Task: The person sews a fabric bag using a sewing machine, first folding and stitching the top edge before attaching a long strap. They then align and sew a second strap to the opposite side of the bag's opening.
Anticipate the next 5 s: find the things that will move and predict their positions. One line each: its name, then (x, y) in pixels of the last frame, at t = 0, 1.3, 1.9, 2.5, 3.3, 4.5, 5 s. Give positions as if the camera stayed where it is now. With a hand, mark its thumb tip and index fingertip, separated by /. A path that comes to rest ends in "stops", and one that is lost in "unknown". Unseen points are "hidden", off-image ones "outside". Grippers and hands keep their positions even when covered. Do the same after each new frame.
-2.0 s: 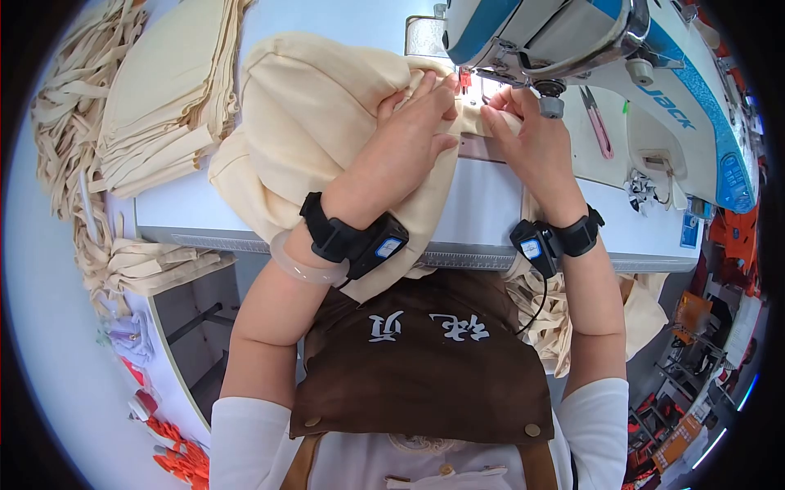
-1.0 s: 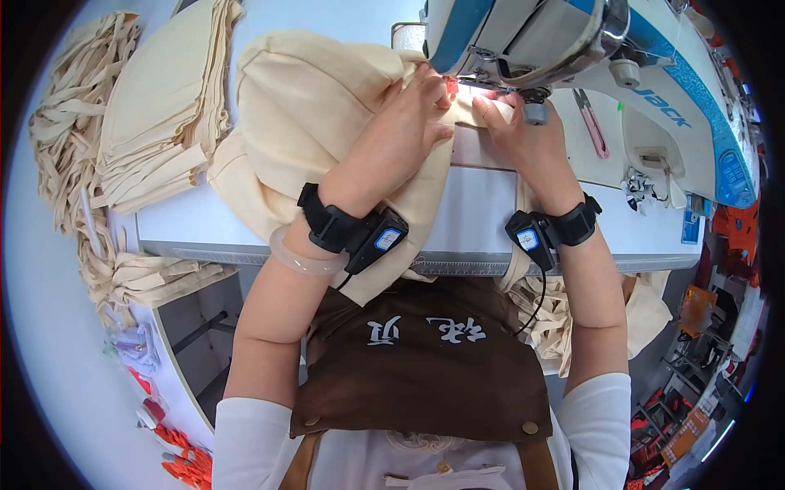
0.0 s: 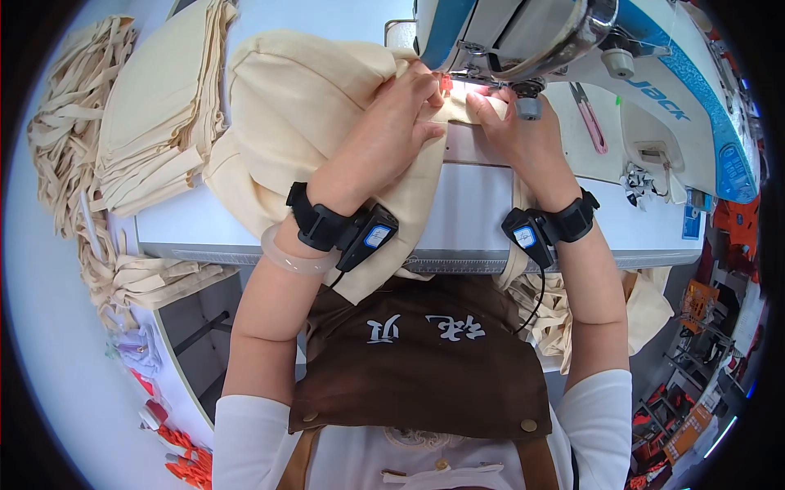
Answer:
cream fabric bag with strap: (321, 137) (321, 139) (322, 133) (321, 127) (321, 120) stops
left hand: (441, 128)/(436, 77) (443, 127)/(436, 102) (444, 118)/(434, 87) (443, 104)/(431, 71) (441, 95)/(437, 47) (436, 89)/(437, 45) (430, 91)/(431, 51)
right hand: (465, 102)/(497, 96) (464, 100)/(499, 92) (469, 98)/(490, 95) (480, 96)/(490, 97) (489, 96)/(493, 89) (488, 90)/(494, 73) (475, 95)/(488, 85)

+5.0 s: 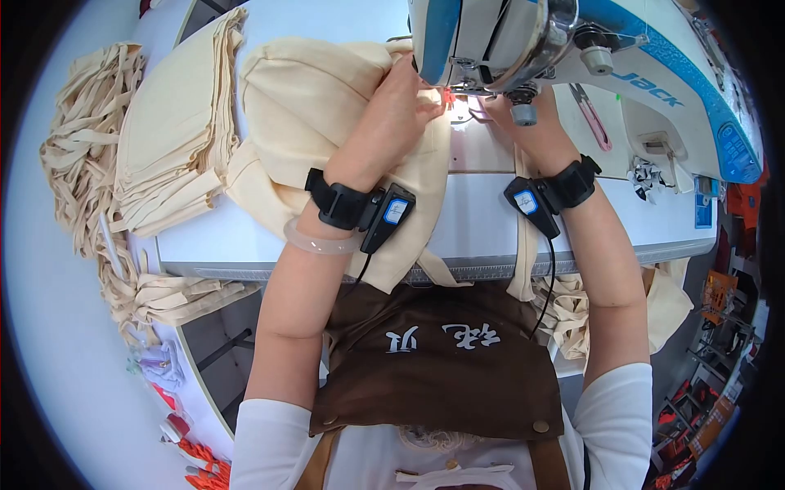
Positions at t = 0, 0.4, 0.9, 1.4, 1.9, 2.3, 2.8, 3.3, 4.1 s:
cream fabric bag with strap: (331, 138) (331, 146) (326, 162) (320, 194) (288, 348) (262, 401) (278, 335) (281, 362) (226, 151)
left hand: (434, 104)/(431, 66) (439, 134)/(425, 108) (430, 176)/(426, 137) (435, 177)/(416, 144) (201, 344)/(235, 300) (175, 419)/(182, 392) (261, 384)/(242, 365) (407, 363)/(408, 327) (293, 201)/(278, 169)
right hand: (478, 104)/(490, 93) (465, 106)/(494, 101) (475, 147)/(484, 142) (439, 196)/(446, 184) (385, 323)/(387, 276) (359, 391)/(344, 341) (401, 348)/(368, 333) (409, 417)/(356, 441) (418, 237)/(388, 225)

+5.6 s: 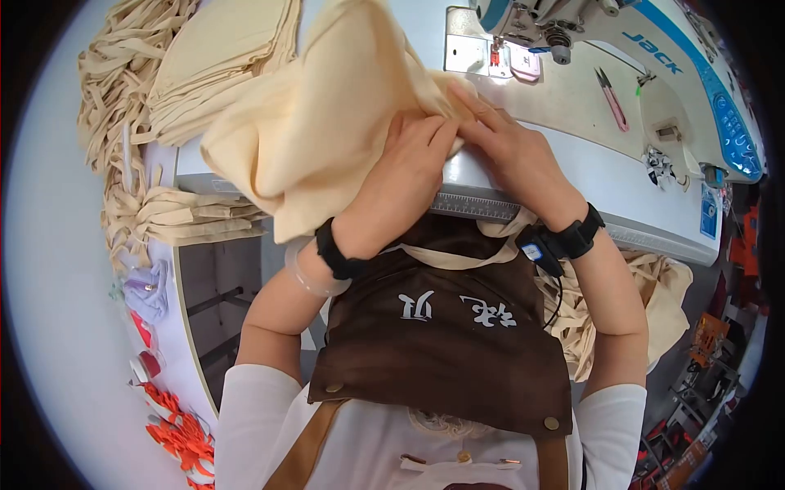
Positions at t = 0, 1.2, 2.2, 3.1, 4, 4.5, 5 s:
cream fabric bag with strap: (334, 122) (350, 122) (356, 117) (356, 112) stops
left hand: (439, 168)/(462, 125) (436, 173)/(459, 149) (483, 135)/(490, 120) (483, 137)/(490, 125) (486, 137)/(489, 122) (486, 135)/(489, 123) (483, 131)/(487, 122)
right hand: (485, 141)/(458, 117) (484, 101)/(489, 94) (519, 132)/(521, 125) (512, 138)/(516, 132) (509, 139)/(515, 135) (507, 145)/(513, 138) (502, 148)/(509, 138)

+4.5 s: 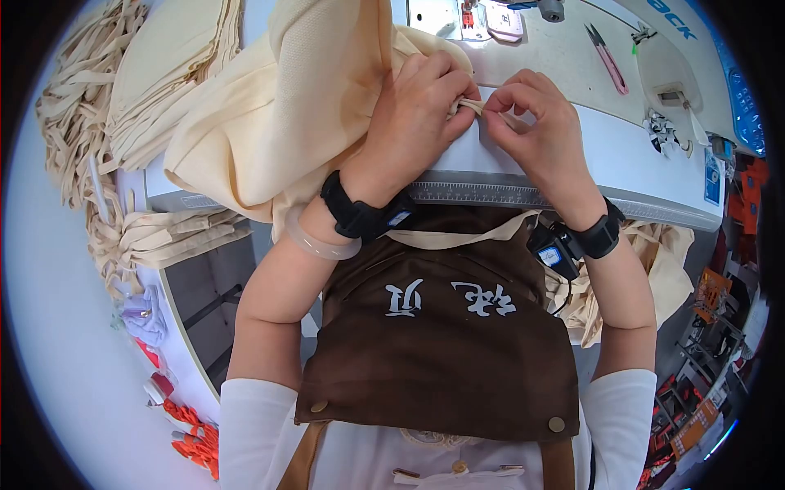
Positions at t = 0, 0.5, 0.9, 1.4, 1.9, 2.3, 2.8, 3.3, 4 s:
cream fabric bag with strap: (307, 108) (302, 107) (302, 105) (303, 105) (303, 107) (303, 105) (303, 107) (306, 105) (323, 83)
left hand: (466, 110)/(468, 95) (462, 104)/(464, 94) (465, 103)/(463, 91) (466, 108)/(463, 96) (462, 97)/(463, 85) (467, 104)/(465, 95) (462, 98)/(466, 85) (465, 99)/(471, 82) (427, 138)/(477, 107)
right hand: (491, 119)/(497, 112) (485, 125)/(492, 114) (488, 111)/(493, 105) (484, 109)/(490, 107) (489, 105)/(495, 103) (485, 105)/(491, 100) (483, 102)/(490, 96) (487, 109)/(490, 100) (511, 121)/(504, 111)

